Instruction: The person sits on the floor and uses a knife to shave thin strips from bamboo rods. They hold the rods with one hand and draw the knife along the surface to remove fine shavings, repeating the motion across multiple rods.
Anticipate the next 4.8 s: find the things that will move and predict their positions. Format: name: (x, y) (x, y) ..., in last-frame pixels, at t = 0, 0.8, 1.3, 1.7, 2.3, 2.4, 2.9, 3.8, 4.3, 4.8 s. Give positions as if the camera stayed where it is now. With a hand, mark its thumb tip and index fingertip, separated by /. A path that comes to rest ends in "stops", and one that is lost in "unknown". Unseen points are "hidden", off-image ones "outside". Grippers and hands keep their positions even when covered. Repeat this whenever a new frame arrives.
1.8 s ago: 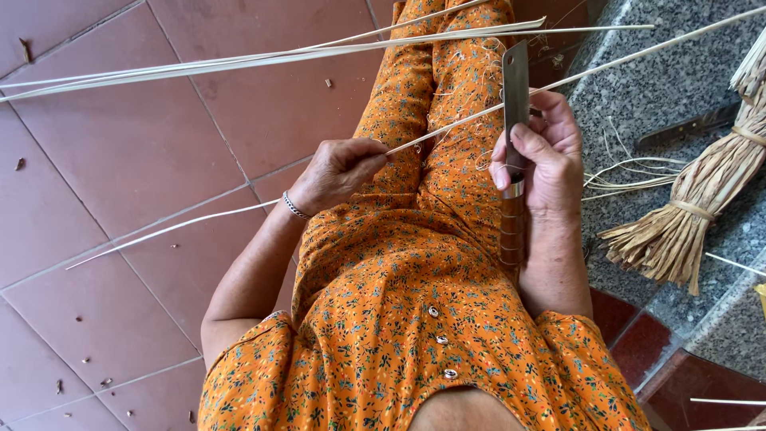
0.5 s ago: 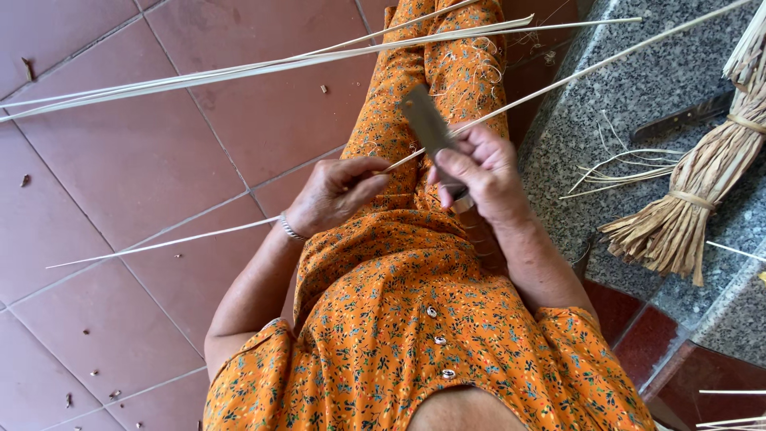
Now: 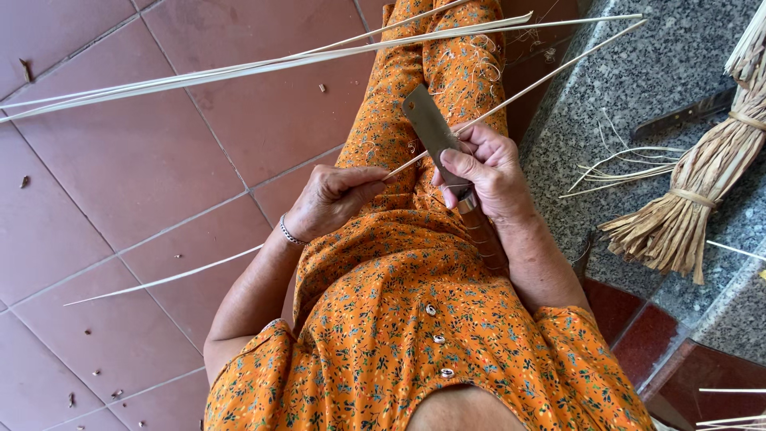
cleaver knife with wooden handle: (458, 186) (575, 142) (477, 164) (609, 119) (444, 182) (473, 163) (428, 198) (449, 176) (449, 167) (459, 159)
thin bamboo strip: (377, 181) (320, 189) (411, 134) (362, 140) (404, 154) (412, 143) (412, 148) (400, 163) (391, 170) (395, 157)
left hand: (379, 187)/(387, 178) (326, 196)/(335, 187) (405, 146)/(410, 125) (322, 168)/(324, 161) (392, 165)/(396, 161) (376, 174)/(380, 175) (389, 175)/(395, 167) (369, 197)/(379, 198) (364, 203)/(374, 203) (375, 179)/(376, 173)
right hand: (453, 150)/(451, 141) (595, 96)/(584, 93) (477, 125)/(471, 96) (651, 57)/(645, 26) (436, 153)/(430, 130) (461, 129)/(460, 106) (412, 174)/(406, 155) (436, 145)/(436, 130) (439, 136)/(440, 125) (446, 125)/(448, 106)

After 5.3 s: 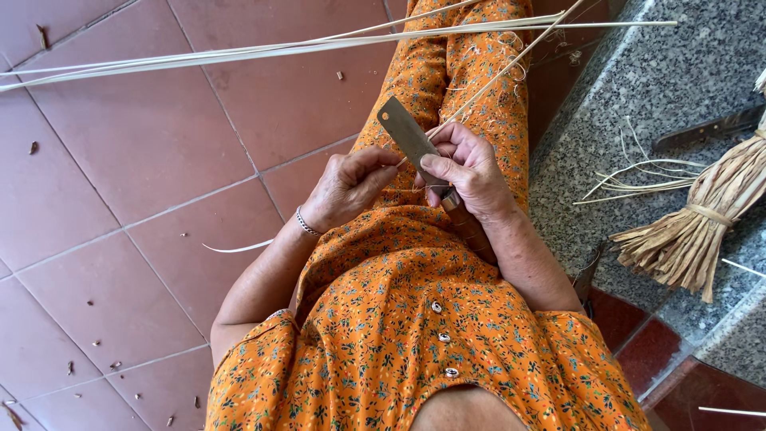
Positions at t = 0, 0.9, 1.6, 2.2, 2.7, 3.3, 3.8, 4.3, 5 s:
cleaver knife with wooden handle: (442, 186) (467, 164) (436, 189) (436, 186) (447, 176) (462, 165) (441, 180) (444, 184) (462, 169)
thin bamboo strip: (401, 162) (392, 168) (386, 162) (391, 171) (372, 188) (359, 187) (375, 175) (383, 179) (361, 194)
left hand: (394, 170)/(399, 163) (357, 197)/(363, 195) (400, 164)/(406, 160) (392, 176)/(394, 176) (366, 196)/(372, 195) (326, 213)/(332, 212) (363, 185)/(366, 181) (397, 176)/(395, 172) (348, 210)/(346, 207)
right hand: (427, 158)/(427, 142) (458, 131)/(464, 121) (422, 161)/(420, 147) (422, 158)/(421, 147) (435, 145)/(438, 136) (455, 130)/(458, 123) (429, 147)/(433, 138) (434, 153)/(436, 144) (453, 136)/(456, 130)

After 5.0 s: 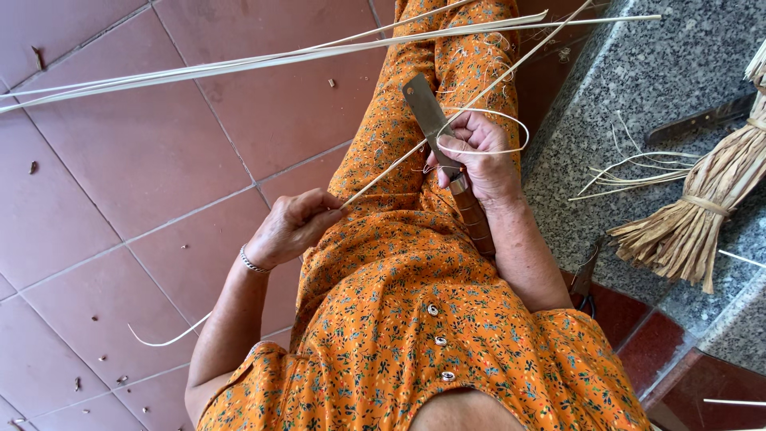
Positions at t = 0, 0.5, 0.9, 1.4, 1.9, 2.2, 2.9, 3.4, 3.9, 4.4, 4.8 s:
cleaver knife with wooden handle: (452, 170) (458, 164) (438, 178) (438, 181) (443, 177) (455, 171) (470, 161) (542, 147) (510, 140) (451, 183) (509, 136)
thin bamboo strip: (353, 199) (336, 194) (343, 199) (337, 211) (315, 228) (315, 231) (294, 242) (292, 220) (381, 156) (374, 163) (392, 150)
left hand: (341, 215)/(339, 212) (307, 218)/(306, 219) (394, 167)/(394, 163) (383, 180)/(383, 179) (357, 204)/(359, 202) (344, 214)/(345, 213) (335, 217)/(338, 214) (335, 173)/(335, 172) (368, 159)/(374, 165) (384, 163)/(390, 161) (355, 179)/(364, 178)
right hand: (442, 138)/(445, 131) (450, 129)/(452, 122) (427, 148)/(430, 138) (428, 151)/(427, 144) (430, 146)/(433, 140) (444, 137)/(446, 132) (464, 126)/(465, 111) (563, 94)/(536, 72) (517, 104)/(510, 86) (446, 150)/(433, 122) (505, 98)/(503, 76)

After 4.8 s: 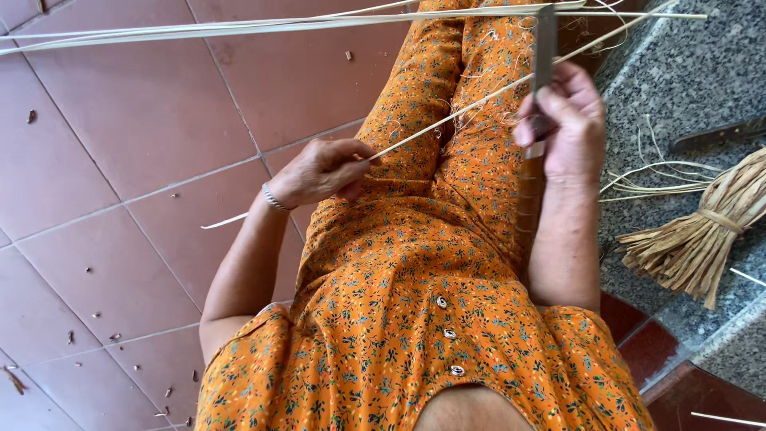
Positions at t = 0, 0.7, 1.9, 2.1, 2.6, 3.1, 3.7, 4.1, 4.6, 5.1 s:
cleaver knife with wooden handle: (537, 132) (475, 162) (517, 131) (532, 119) (439, 178) (492, 132) (442, 165) (463, 153) (477, 145) (446, 167)
thin bamboo strip: (413, 136) (419, 139) (412, 133) (399, 137) (395, 148) (390, 146) (399, 134) (401, 138) (397, 145) (403, 141)
left hand: (372, 163)/(380, 163) (401, 156)/(409, 160) (362, 162)/(372, 169) (350, 171)/(359, 173) (384, 162)/(389, 163) (329, 189)/(337, 195) (383, 155)/(386, 146) (370, 165)/(376, 165) (358, 178)/(362, 171) (389, 156)/(392, 156)
right hand: (538, 90)/(538, 67) (464, 132)/(462, 109) (513, 90)/(513, 68) (530, 78)/(528, 52) (421, 150)/(415, 135) (489, 96)/(495, 79) (425, 135)/(429, 116) (450, 122)/(452, 100) (465, 111)/(473, 94) (433, 137)/(434, 120)

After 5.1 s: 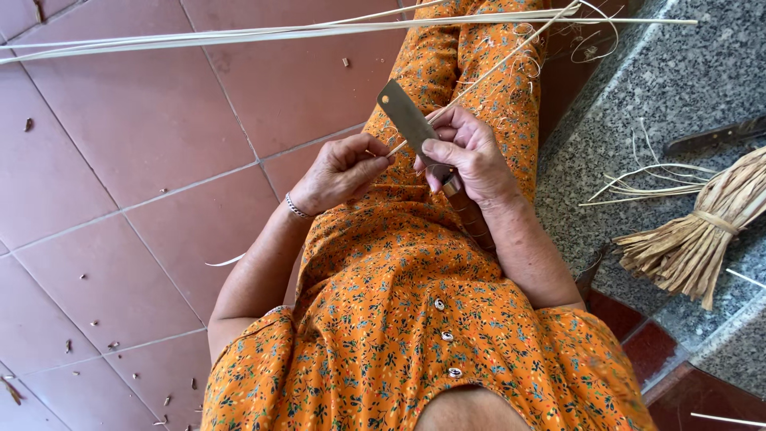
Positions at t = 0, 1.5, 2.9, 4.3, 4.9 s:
cleaver knife with wooden handle: (442, 171) (454, 165) (439, 174) (501, 138) (445, 177)
thin bamboo strip: (399, 146) (400, 159) (401, 154) (367, 155) (369, 178)
left hand: (385, 161)/(388, 162) (378, 179)/(383, 183) (390, 162)/(391, 168) (343, 170)/(347, 175) (406, 151)/(411, 153)
right hand: (428, 142)/(428, 125) (441, 135)/(440, 123) (428, 144)/(427, 135) (500, 104)/(501, 93) (428, 151)/(424, 138)

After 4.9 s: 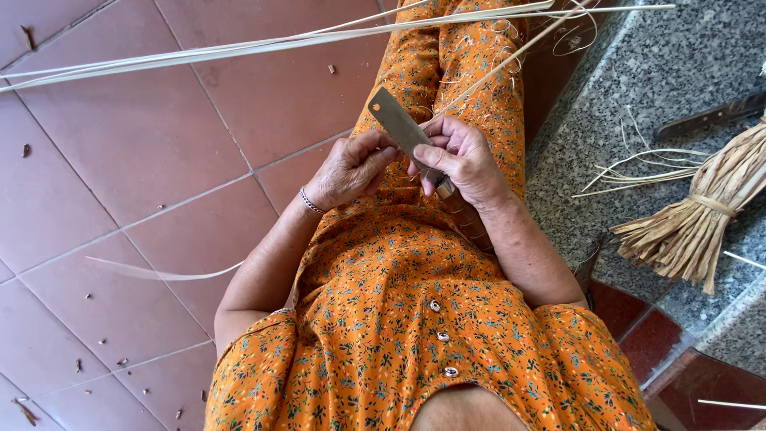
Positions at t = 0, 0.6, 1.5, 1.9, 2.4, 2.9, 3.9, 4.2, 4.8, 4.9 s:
cleaver knife with wooden handle: (436, 175) (459, 159) (539, 116) (650, 102) (494, 139) (515, 123) (509, 140) (514, 144) (462, 151) (472, 146)
thin bamboo strip: (359, 180) (385, 162) (320, 179) (300, 167) (411, 107) (356, 112) hidden hidden (402, 122) (397, 132)
left hand: (395, 150)/(400, 152) (377, 170)/(379, 173) (312, 184)/(316, 187) (296, 173)/(298, 177) (393, 112)/(393, 91) (306, 106)/(323, 93) unknown
right hand: (416, 149)/(413, 136) (454, 124)/(457, 114) (548, 72)/(554, 65) (690, 51)/(689, 43) (489, 99)/(482, 79) (525, 97)/(502, 83) (522, 80)/(504, 70) (518, 90)/(512, 46) (444, 115)/(439, 80) (457, 106)/(454, 71)

